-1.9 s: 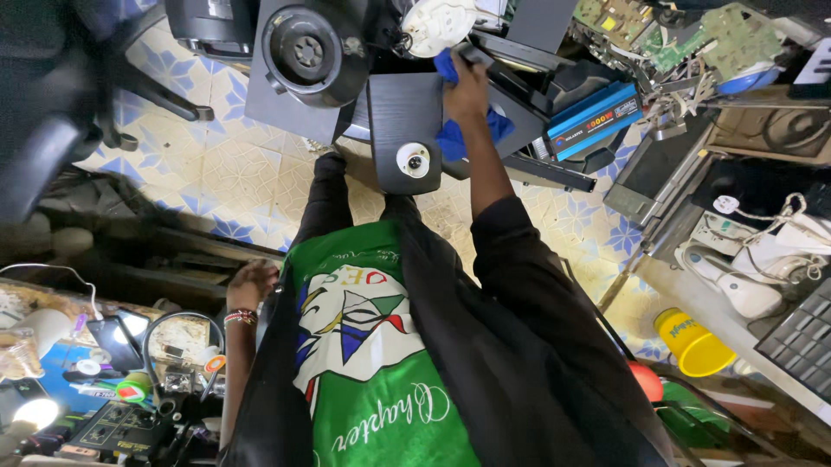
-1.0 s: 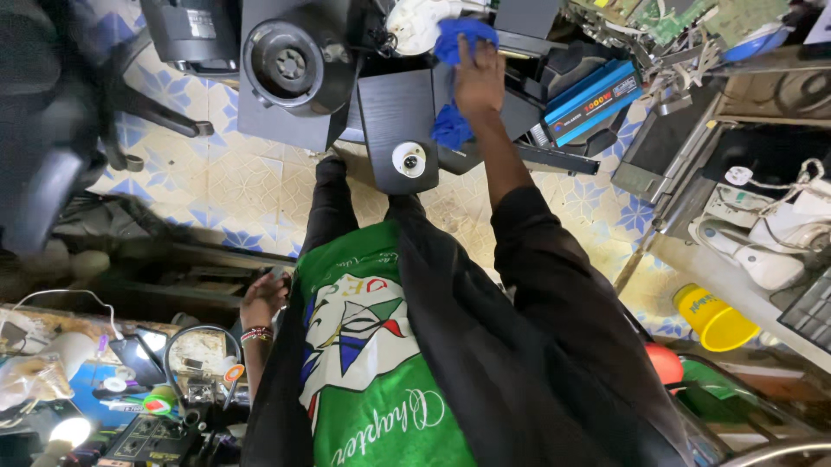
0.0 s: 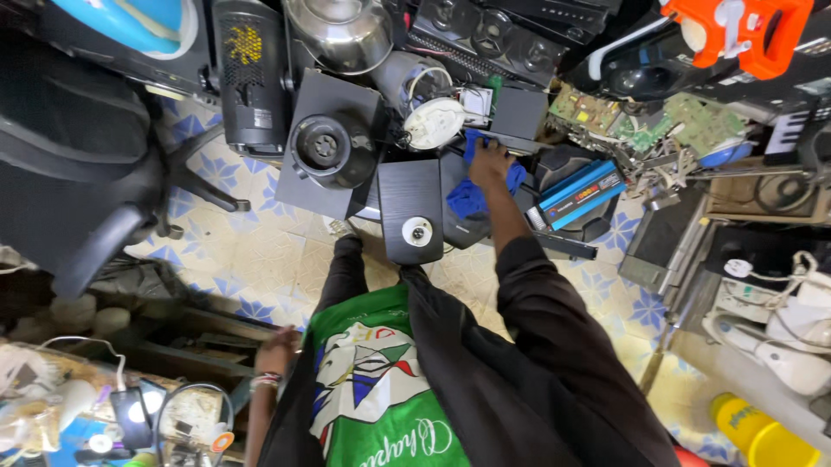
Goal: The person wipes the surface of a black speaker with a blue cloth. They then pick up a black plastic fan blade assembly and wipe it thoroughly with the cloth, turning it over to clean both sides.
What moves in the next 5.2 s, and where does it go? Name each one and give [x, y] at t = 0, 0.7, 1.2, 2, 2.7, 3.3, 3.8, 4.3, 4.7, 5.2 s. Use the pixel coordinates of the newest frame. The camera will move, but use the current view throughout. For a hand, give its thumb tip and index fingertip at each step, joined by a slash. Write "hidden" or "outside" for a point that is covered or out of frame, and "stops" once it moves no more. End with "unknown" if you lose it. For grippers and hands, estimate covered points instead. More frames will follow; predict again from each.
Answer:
blue cloth: [478, 182] [485, 188] [490, 195] [485, 193] stops
right hand: [469, 168]/[479, 138] [465, 203]/[488, 174] [489, 198]/[503, 179] [480, 199]/[508, 180] [480, 196]/[504, 178] [473, 203]/[504, 175] stops

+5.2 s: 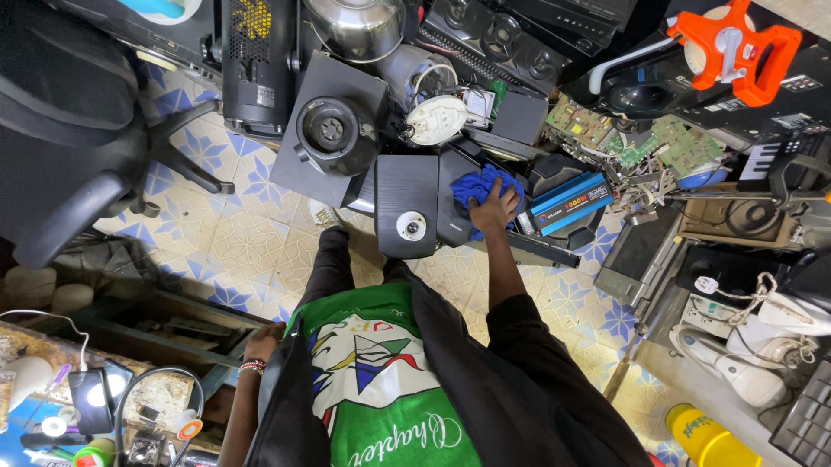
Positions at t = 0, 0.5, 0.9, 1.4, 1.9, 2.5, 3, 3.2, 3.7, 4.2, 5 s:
blue cloth: [483, 189] [485, 188] [478, 184] [478, 187] [469, 170] [470, 189] [502, 199] [475, 191] [485, 196] [475, 185] [474, 201]
right hand: [469, 201]/[503, 177] [474, 197]/[510, 176] [472, 186]/[490, 166] [456, 189]/[479, 161] [450, 190]/[448, 149] [451, 202]/[461, 168] [497, 211]/[517, 189] [460, 227]/[463, 186] [477, 221]/[489, 186] [458, 221]/[473, 184] [480, 229]/[483, 194]

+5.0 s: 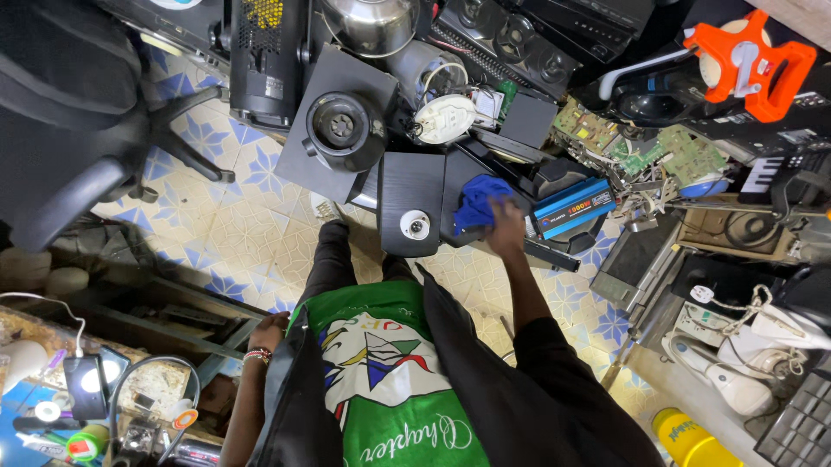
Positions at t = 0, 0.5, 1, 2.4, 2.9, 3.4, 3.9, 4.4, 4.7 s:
blue cloth: [482, 202] [481, 199] [459, 222] [461, 177] [451, 211] [452, 162] [451, 163] [454, 187] [462, 208]
right hand: [486, 230]/[491, 195] [467, 230]/[484, 194] [452, 235]/[463, 208] [443, 211]/[445, 173] [448, 197]/[454, 179] [437, 190]/[451, 151] [437, 193]/[436, 153] [442, 228]/[439, 196] [452, 246]/[452, 217]

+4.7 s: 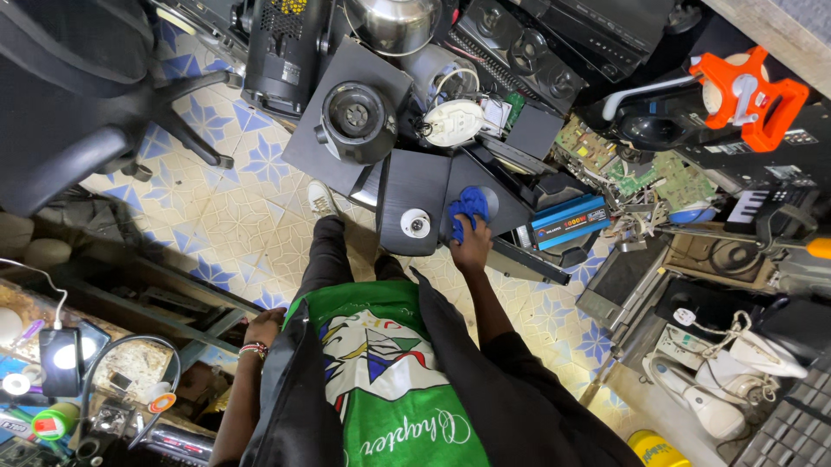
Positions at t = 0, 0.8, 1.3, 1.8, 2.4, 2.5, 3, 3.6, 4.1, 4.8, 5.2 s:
blue cloth: [467, 209] [516, 207] [503, 209] [484, 241] [520, 213] [505, 216] [519, 195] [508, 170] [491, 209] [536, 211] [521, 214]
left hand: [292, 303]/[295, 299] [292, 305]/[294, 301] [297, 301]/[299, 295] [299, 297]/[297, 296] [307, 304]/[307, 305] [308, 302]/[313, 305] [298, 301]/[300, 305] [291, 306]/[293, 290] [302, 276]/[298, 276] [299, 300]/[302, 280] [299, 295]/[301, 282]
right hand: [454, 246]/[457, 217] [521, 207]/[539, 195] [470, 235]/[496, 212] [491, 244]/[492, 228] [483, 243]/[509, 210] [471, 250]/[487, 215] [523, 200]/[542, 168] [489, 187]/[500, 147] [464, 241]/[475, 207] [526, 213]/[564, 203] [503, 222]/[550, 215]

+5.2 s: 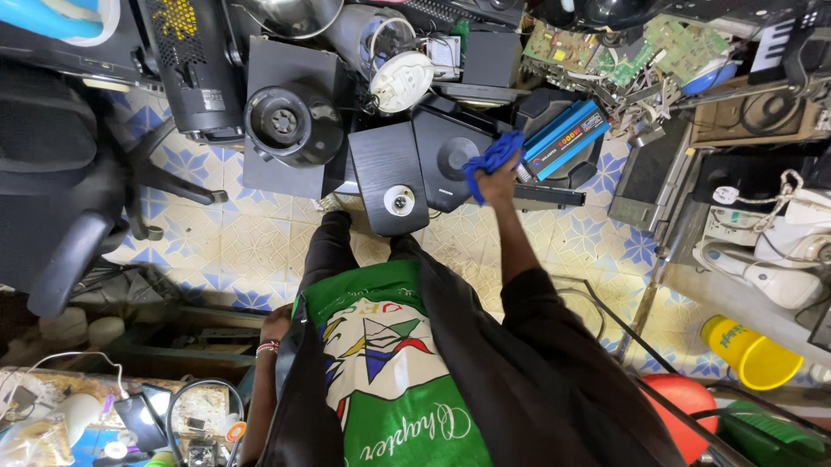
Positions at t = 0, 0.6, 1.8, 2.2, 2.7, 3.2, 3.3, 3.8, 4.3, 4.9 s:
blue cloth: [491, 158] [447, 202] [429, 160] [429, 150] [432, 213] [403, 179] [385, 161] [356, 148] [355, 158] [371, 233]
white light bulb housing: [400, 201] [400, 201] [400, 201] [400, 201] [395, 199] [332, 219] [297, 226] [222, 276] [228, 271] [245, 287]
left hand: [303, 310]/[302, 296] [302, 299]/[300, 297] [301, 308]/[304, 311] [306, 286]/[308, 287] [399, 231]/[403, 191] [335, 216]/[328, 196] [299, 220]/[287, 207] [222, 257]/[212, 264] [225, 261]/[213, 254] [252, 283]/[237, 281]
right hand: [475, 173]/[523, 148] [435, 237]/[453, 196] [436, 163]/[434, 120] [415, 178]/[416, 138] [426, 232]/[432, 206] [373, 224]/[389, 179] [372, 200]/[376, 160] [343, 172]/[322, 135] [340, 199]/[311, 169] [383, 243]/[378, 211]

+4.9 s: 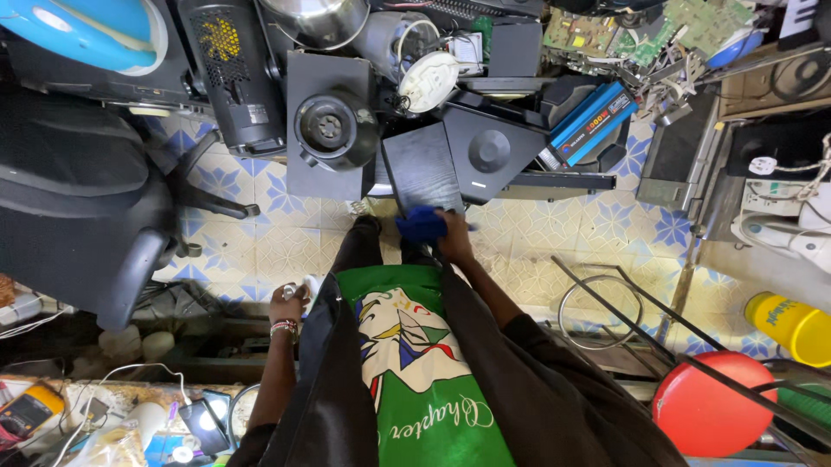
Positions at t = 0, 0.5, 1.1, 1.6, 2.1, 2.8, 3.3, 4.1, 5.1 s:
blue cloth: [421, 227] [446, 167] [435, 178] [433, 143] [438, 183] [433, 194] [438, 183] [425, 179] [440, 221]
white light bulb housing: [299, 291] [304, 288] [303, 289] [298, 292] [301, 284] [302, 267] [279, 249] [277, 244] [281, 278]
black wood-grain speaker: [422, 173] [422, 173] [422, 173] [422, 173] [422, 173] [422, 173] [419, 173] [401, 161] [408, 168]
left hand: [312, 283]/[297, 283] [316, 282]/[302, 282] [318, 283]/[301, 282] [308, 286]/[298, 285] [312, 274]/[298, 275] [312, 259]/[298, 258] [288, 238]/[275, 239] [285, 237]/[271, 236] [294, 265]/[276, 265]
right hand: [433, 236]/[427, 204] [431, 212]/[440, 165] [438, 203]/[452, 165] [431, 169]/[431, 123] [432, 218]/[413, 189] [430, 219]/[436, 184] [427, 195]/[460, 198] [422, 191]/[438, 194] [448, 201]/[444, 213]

